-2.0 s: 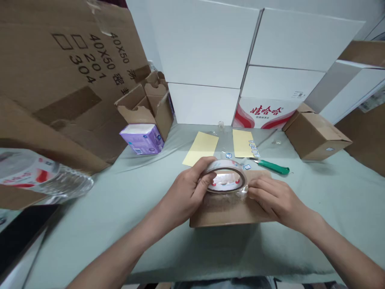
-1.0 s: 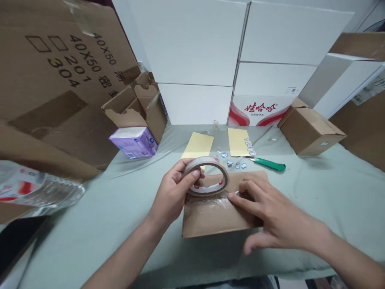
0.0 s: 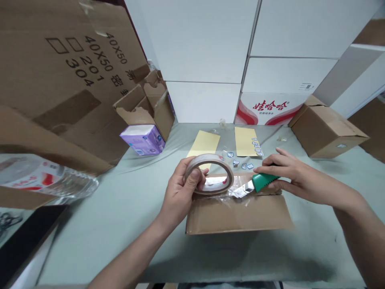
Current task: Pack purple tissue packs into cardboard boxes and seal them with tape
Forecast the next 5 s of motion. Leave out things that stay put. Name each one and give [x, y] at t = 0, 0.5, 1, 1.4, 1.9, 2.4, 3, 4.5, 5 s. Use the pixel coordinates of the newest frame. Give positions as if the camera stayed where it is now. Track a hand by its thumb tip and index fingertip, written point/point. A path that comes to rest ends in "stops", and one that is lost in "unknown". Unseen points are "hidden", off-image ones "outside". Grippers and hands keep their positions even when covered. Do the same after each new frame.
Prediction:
roll of clear tape: [208, 175] [176, 157] [173, 188] stops
green utility knife: [257, 183] [260, 154] [276, 173] [298, 186] stops
small brown cardboard box: [239, 207] [239, 207] [239, 207] [245, 203] [236, 224] [210, 232] outside hidden hidden
small blue and white sticker: hidden hidden hidden hidden [257, 178] [257, 178] [233, 243] hidden hidden
left hand: [201, 167]/[204, 162] [161, 150]/[169, 153] [175, 174]/[173, 174] [248, 258]/[246, 180] [193, 198]/[204, 159] [180, 195]/[180, 172] [194, 227]/[201, 213] unknown
right hand: [268, 182]/[252, 176] [259, 159]/[251, 151] [276, 177]/[276, 173] [258, 189]/[249, 179] [271, 255]/[252, 188] [257, 175]/[262, 180] [256, 236]/[253, 252] unknown

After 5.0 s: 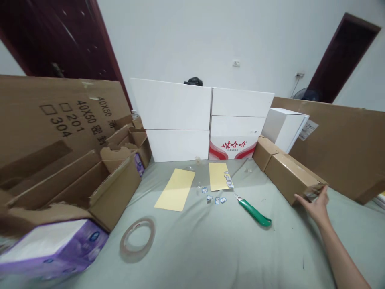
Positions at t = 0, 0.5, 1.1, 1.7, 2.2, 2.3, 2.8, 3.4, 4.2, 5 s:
small brown cardboard box: [87, 191] [87, 191] [87, 191] [95, 190] [184, 206] [192, 223] [188, 237] [175, 229] stops
purple tissue pack: [54, 249] [74, 239] [202, 236] [232, 242] [253, 222] [263, 218] [210, 211] [186, 226] stops

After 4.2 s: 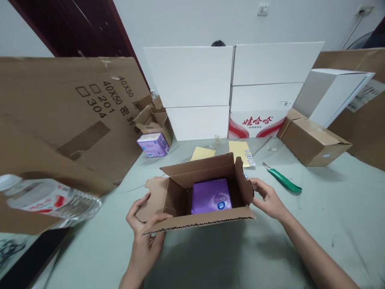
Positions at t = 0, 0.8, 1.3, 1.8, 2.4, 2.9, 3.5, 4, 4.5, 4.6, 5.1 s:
small brown cardboard box: [200, 198] [199, 196] [201, 196] [216, 207] [230, 205] [242, 206] [234, 207] [238, 206] stops
left hand: [163, 221]/[169, 219] [162, 221]/[168, 219] [165, 220]/[170, 219] [184, 231]/[187, 228] [193, 220]/[184, 206] [163, 223]/[175, 207] [192, 208]/[194, 206] [196, 204]/[197, 209] [192, 187]/[192, 191] [199, 182]/[197, 183] [177, 209]/[179, 206]
right hand: [247, 194]/[241, 183] [245, 190]/[240, 190] [238, 166]/[239, 163] unknown

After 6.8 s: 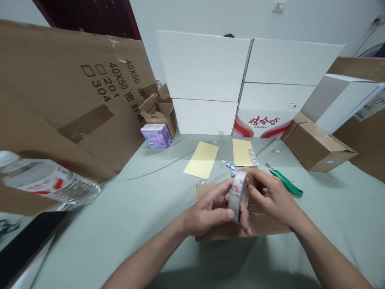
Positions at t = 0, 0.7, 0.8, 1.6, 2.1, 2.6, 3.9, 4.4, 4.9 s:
roll of clear tape: [239, 197] [239, 188] [240, 189] [247, 188] [248, 194] [257, 202] [252, 203] [252, 203] [261, 217]
left hand: [238, 216]/[255, 188] [242, 223]/[250, 174] [245, 220]/[252, 176] [230, 193]/[237, 198] [231, 201]/[233, 205] [252, 205]/[271, 190] [261, 214]/[256, 222] [253, 216]/[248, 223] [243, 207]/[253, 176]
right hand: [249, 185]/[242, 182] [245, 183]/[238, 173] [244, 185]/[237, 174] [255, 185]/[253, 169] [259, 186]/[252, 179] [250, 194]/[244, 183] [267, 190]/[251, 184] [267, 192]/[252, 187] [253, 198]/[243, 191]

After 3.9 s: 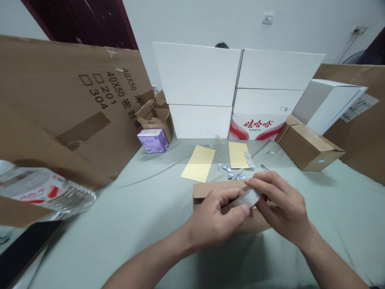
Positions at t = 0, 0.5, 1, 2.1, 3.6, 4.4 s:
roll of clear tape: [244, 201] [244, 201] [252, 214] [241, 204] [243, 195] [225, 186]
left hand: [252, 210]/[248, 219] [245, 213]/[240, 220] [236, 205]/[245, 176] [237, 212]/[234, 216] [239, 218]/[244, 208] [230, 205]/[242, 201]
right hand: [259, 189]/[243, 184] [259, 191]/[243, 186] [246, 197]/[236, 191] [250, 208]/[237, 191] [261, 186]/[249, 176] [253, 187]/[250, 191]

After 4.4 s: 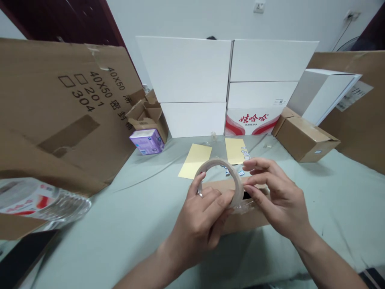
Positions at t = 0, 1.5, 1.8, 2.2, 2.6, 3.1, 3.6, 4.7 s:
roll of clear tape: [219, 185] [213, 198] [215, 204] [227, 194] [227, 193] [213, 199] [211, 201] [211, 204]
green utility knife: [276, 174] [276, 174] [276, 174] [276, 174] [276, 174] [276, 174] [276, 174] [251, 219]
small brown cardboard box: [239, 210] [239, 210] [239, 210] [239, 210] [239, 210] [230, 208] [232, 205] [232, 205]
left hand: [225, 204]/[237, 199] [208, 202]/[212, 193] [214, 201]/[214, 184] [227, 194]/[224, 183] [227, 191]/[225, 178] [204, 211]/[209, 213] [204, 216]/[205, 208] [198, 219]/[202, 207]
right hand: [247, 184]/[244, 189] [244, 188]/[248, 194] [243, 194]/[246, 200] [241, 194]/[243, 201] [240, 207]/[229, 204] [238, 239]/[230, 196] [260, 187]/[255, 176] [260, 229]/[240, 205]

